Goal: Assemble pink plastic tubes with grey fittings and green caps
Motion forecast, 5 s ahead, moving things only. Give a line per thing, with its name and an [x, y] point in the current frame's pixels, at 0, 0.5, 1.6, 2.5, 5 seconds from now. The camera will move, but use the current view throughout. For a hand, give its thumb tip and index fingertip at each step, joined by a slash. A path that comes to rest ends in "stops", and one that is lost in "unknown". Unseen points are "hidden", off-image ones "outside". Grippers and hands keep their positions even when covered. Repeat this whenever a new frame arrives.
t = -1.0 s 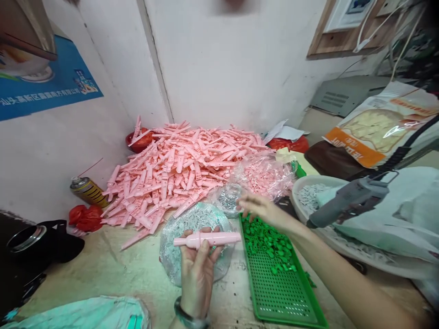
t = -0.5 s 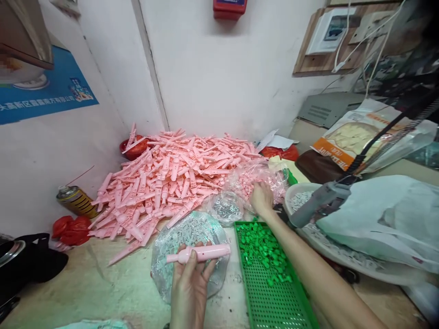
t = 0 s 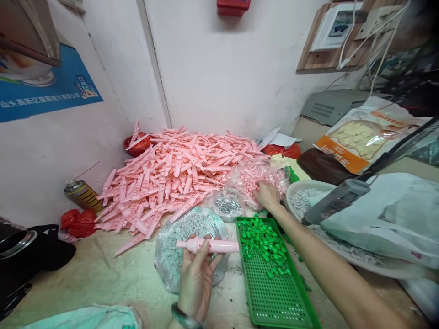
pink plastic tube: [207, 246] [204, 242] [218, 267] hidden [276, 314]
grey electric screwdriver: [336, 201] [336, 201] [336, 201] [336, 201] outside
left hand: [206, 242]/[197, 237] [202, 237]/[191, 234] [213, 239]/[220, 245] unknown
right hand: [257, 189]/[255, 187] [232, 250]/[223, 240] [240, 238]/[234, 237] [232, 265]/[224, 254] outside

